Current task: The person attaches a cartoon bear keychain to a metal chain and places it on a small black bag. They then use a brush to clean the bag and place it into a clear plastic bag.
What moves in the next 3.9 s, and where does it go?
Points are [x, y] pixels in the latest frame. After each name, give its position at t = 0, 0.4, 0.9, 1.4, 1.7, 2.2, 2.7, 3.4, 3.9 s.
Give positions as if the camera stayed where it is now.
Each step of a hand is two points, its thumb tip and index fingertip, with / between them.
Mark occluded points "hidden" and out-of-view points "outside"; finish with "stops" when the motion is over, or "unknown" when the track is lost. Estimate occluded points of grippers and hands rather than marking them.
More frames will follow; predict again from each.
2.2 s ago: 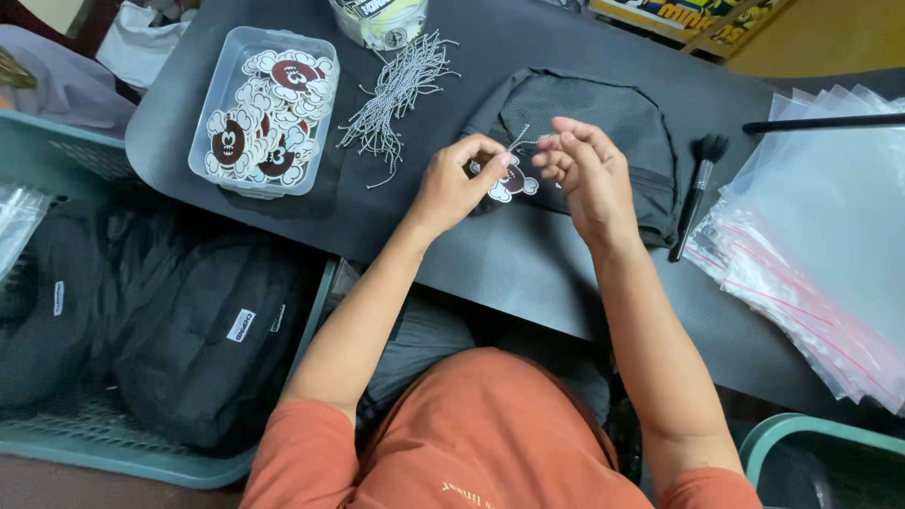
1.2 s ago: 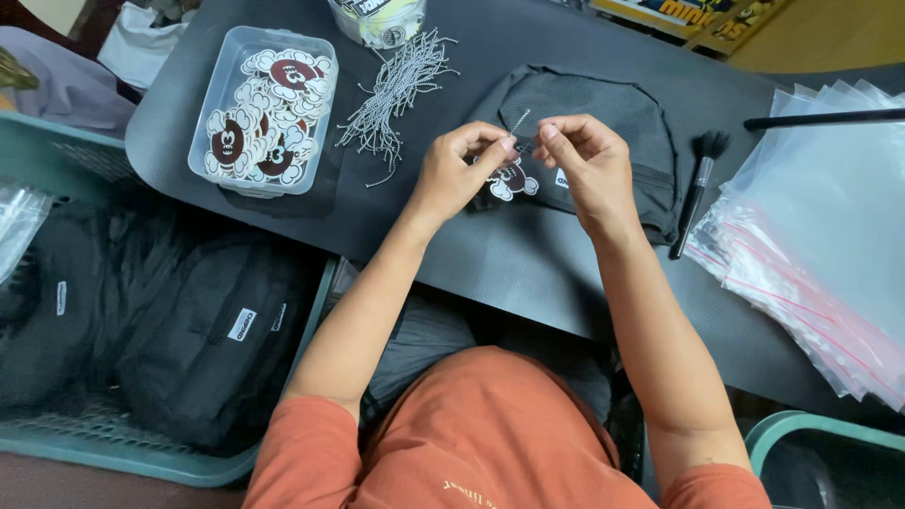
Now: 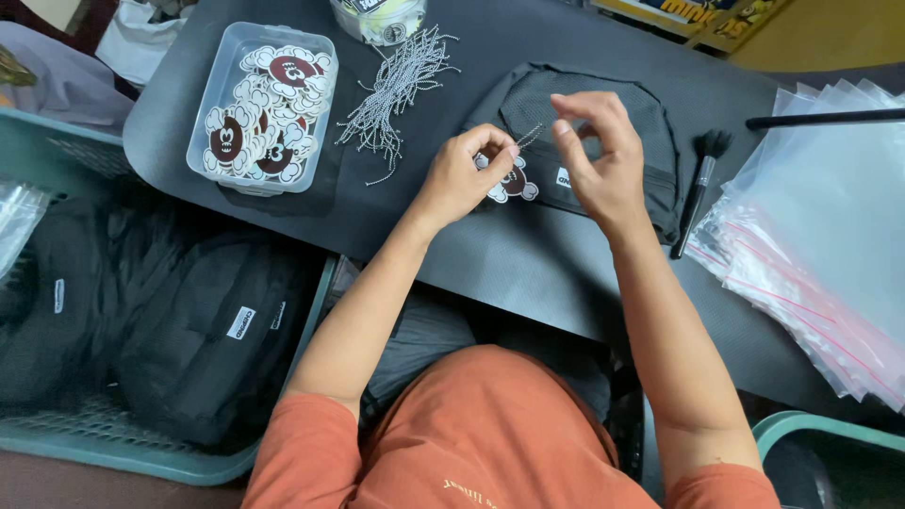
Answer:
short metal ball chain: [527, 137] [517, 150] [523, 155] [523, 146] [509, 147] stops
left hand: [513, 151]/[512, 158] [518, 163]/[517, 161] [520, 162]/[519, 161] [512, 160]/[508, 154] [506, 159]/[502, 155] [508, 162]/[497, 158] [500, 162]/[497, 164] [491, 157]/[489, 157] [495, 161]/[491, 157]
right hand: [561, 123]/[553, 104] [525, 157]/[521, 150] [536, 169]/[532, 167] [549, 151]/[541, 150] [524, 156]/[515, 143] [504, 167]/[494, 147] [508, 171]/[511, 145] [511, 165]/[523, 166] [502, 160]/[505, 161]

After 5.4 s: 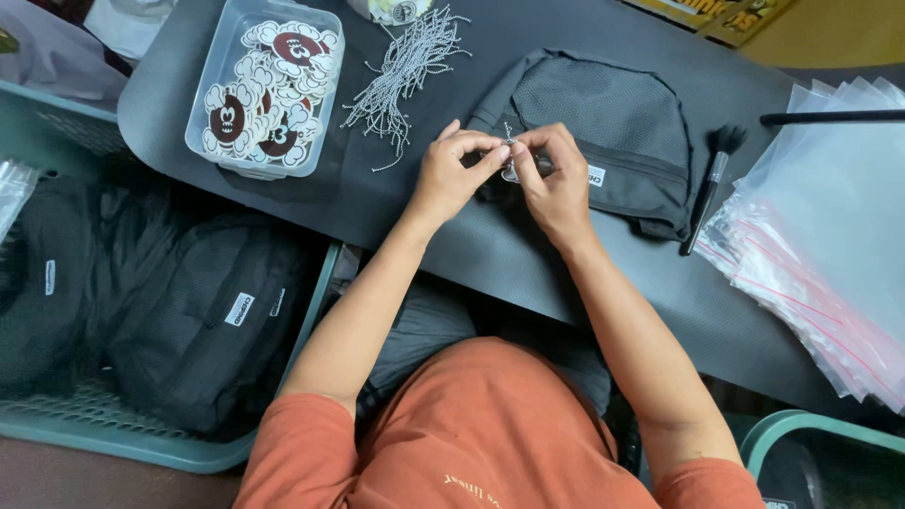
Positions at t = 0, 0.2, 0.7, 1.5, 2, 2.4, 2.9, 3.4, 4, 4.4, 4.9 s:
cartoon keychain tag: [511, 164] [509, 165] [508, 165] [508, 167] [507, 169] [508, 169] [509, 169] [507, 168] [504, 174] [504, 177] [503, 186]

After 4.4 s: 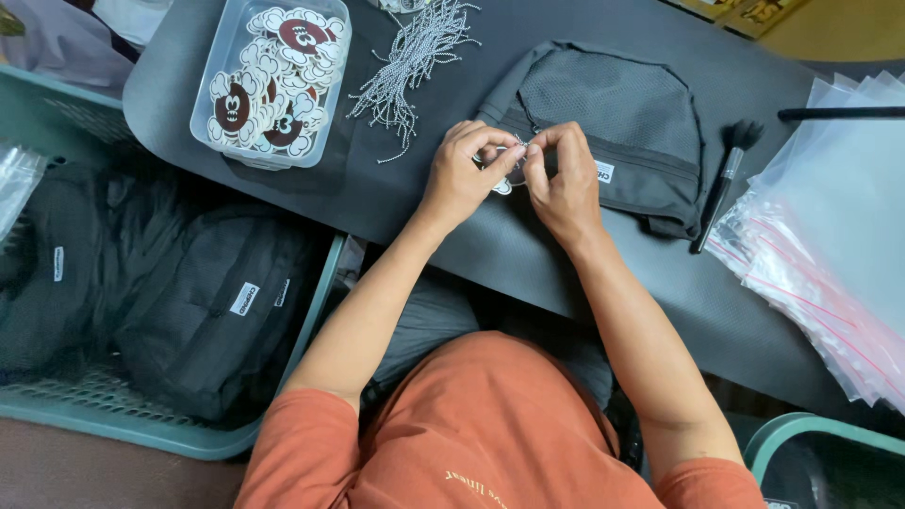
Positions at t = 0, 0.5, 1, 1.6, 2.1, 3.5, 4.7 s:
cartoon keychain tag: [512, 171] [511, 179] [510, 171] [517, 174] [541, 141] [557, 136] [557, 136]
short metal ball chain: [525, 144] [528, 143] [521, 142] [524, 139] [534, 166] stops
black makeup brush: [724, 181] [724, 181] [724, 181] [724, 181] [724, 181] [733, 171] [611, 131]
left hand: [520, 151]/[517, 145] [522, 150]/[521, 143] [518, 144]/[515, 141] [514, 143]/[514, 138] [485, 117]/[492, 118] [517, 83]/[499, 84] [515, 81]/[507, 77]
right hand: [535, 144]/[536, 146] [536, 143]/[539, 145] [523, 161]/[541, 150] [491, 208]/[527, 162] [526, 184]/[548, 146] [705, 199]/[728, 191] [620, 160]/[621, 144]

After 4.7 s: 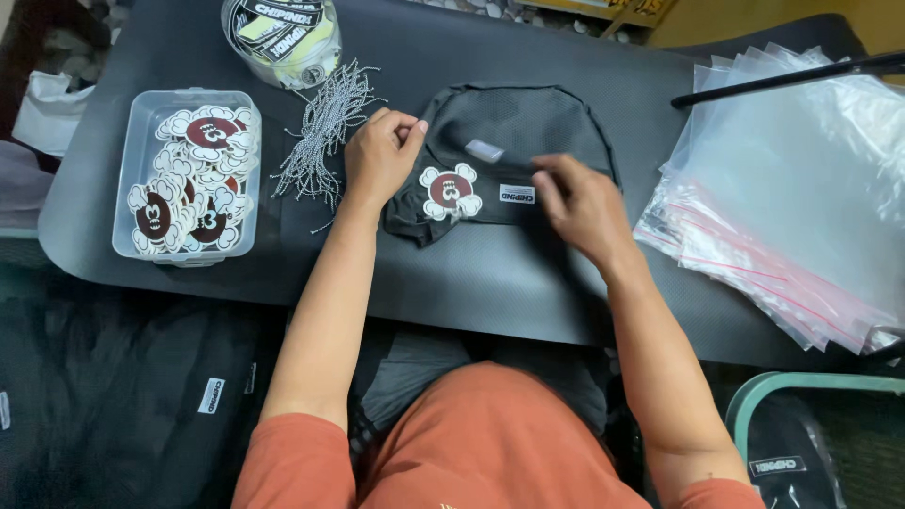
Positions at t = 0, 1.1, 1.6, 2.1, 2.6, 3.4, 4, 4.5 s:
cartoon keychain tag: [450, 191] [450, 191] [450, 191] [450, 191] [450, 191] [479, 199] [456, 178] hidden
small black zip bag: [506, 158] [506, 158] [506, 158] [506, 158] [506, 158] [520, 156] [528, 153] [605, 113]
black makeup brush: [512, 161] [670, 194] [572, 218] [520, 191] [543, 144] [656, 157] [730, 102] [842, 70]
left hand: [423, 128]/[416, 126] [423, 127]/[412, 129] [425, 127]/[414, 128] [429, 137]/[415, 128] [435, 130]/[415, 128] [477, 218]/[465, 183] [485, 220]/[486, 197] [491, 157]/[481, 173]
right hand: [535, 180]/[532, 165] [674, 230]/[681, 214] [604, 243]/[597, 230] [550, 215]/[542, 198] [561, 169]/[562, 157] [622, 201]/[642, 231] [639, 172]/[666, 194] [809, 140]/[740, 125]

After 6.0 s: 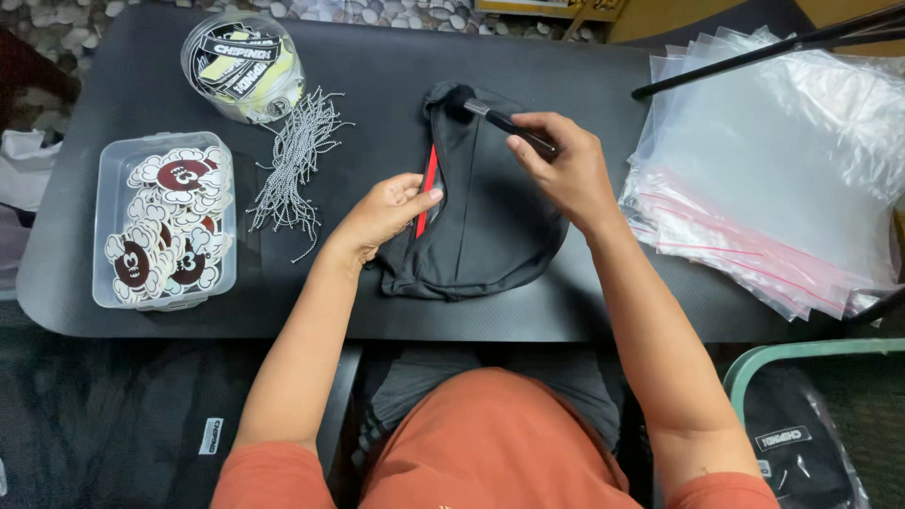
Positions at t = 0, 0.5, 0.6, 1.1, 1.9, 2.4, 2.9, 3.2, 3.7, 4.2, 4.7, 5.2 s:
cartoon keychain tag: hidden hidden hidden hidden hidden hidden hidden hidden [462, 116] [439, 158] stops
small black zip bag: [484, 201] [484, 192] [485, 192] [482, 193] [478, 198] [489, 199] [490, 201] [483, 198] [553, 172] [504, 217] stops
black makeup brush: [502, 122] [534, 232] [503, 257] [551, 204] [494, 157] [609, 155] [583, 159] [573, 146] [717, 110] [592, 147] [533, 213] [582, 214]
left hand: [441, 195]/[441, 183] [433, 189]/[436, 185] [435, 188]/[437, 184] [431, 188]/[434, 183] [425, 185]/[430, 182] [450, 208]/[444, 183] [452, 238]/[434, 190] [447, 223]/[445, 176] [422, 115]/[456, 105] [403, 170]/[429, 132] [444, 191]/[432, 148] [445, 196]/[435, 151]
right hand: [512, 140]/[513, 119] [561, 241]/[566, 236] [519, 267]/[520, 262] [579, 207]/[572, 203] [507, 166]/[502, 153] [622, 187]/[621, 161] [582, 185]/[588, 182] [554, 183]/[569, 196] [628, 176]/[648, 159] [611, 184]/[608, 156] [574, 211]/[565, 206] [615, 236]/[605, 221]

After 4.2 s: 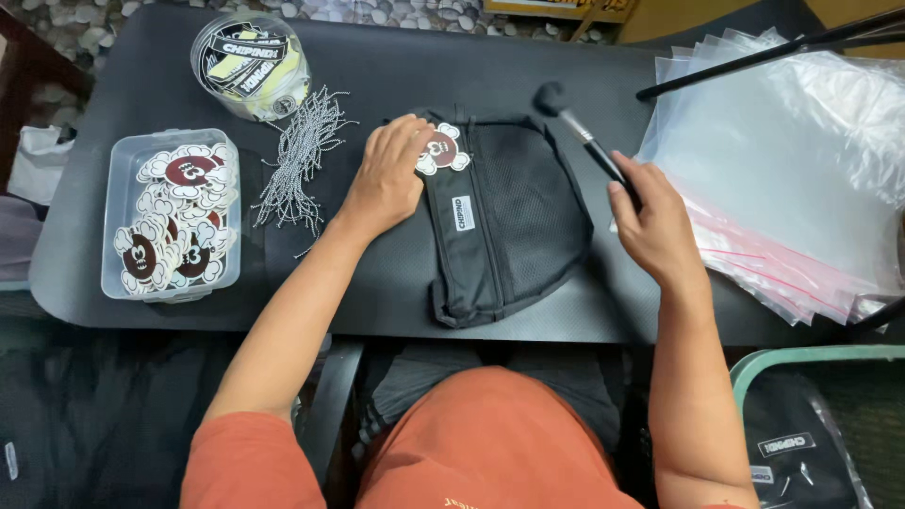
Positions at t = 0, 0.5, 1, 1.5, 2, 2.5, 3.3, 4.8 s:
black makeup brush: [591, 146] [530, 210] [581, 212] [642, 192] [620, 205] [601, 229] stops
clear plastic zip bag: hidden hidden hidden hidden hidden [779, 178] [611, 188] [489, 68]
left hand: [407, 167]/[433, 130] [448, 188]/[437, 146] [448, 194]/[440, 149] [481, 229]/[476, 183] [499, 321]/[518, 283] [484, 328]/[511, 290] [501, 236]/[514, 228] [439, 98]/[447, 83]
right hand: [614, 183]/[612, 155] [576, 210]/[567, 205] [618, 236]/[608, 221] [671, 227]/[662, 219] [607, 244]/[625, 259] [679, 203]/[683, 203] [520, 283]/[511, 275] [563, 114]/[558, 110]

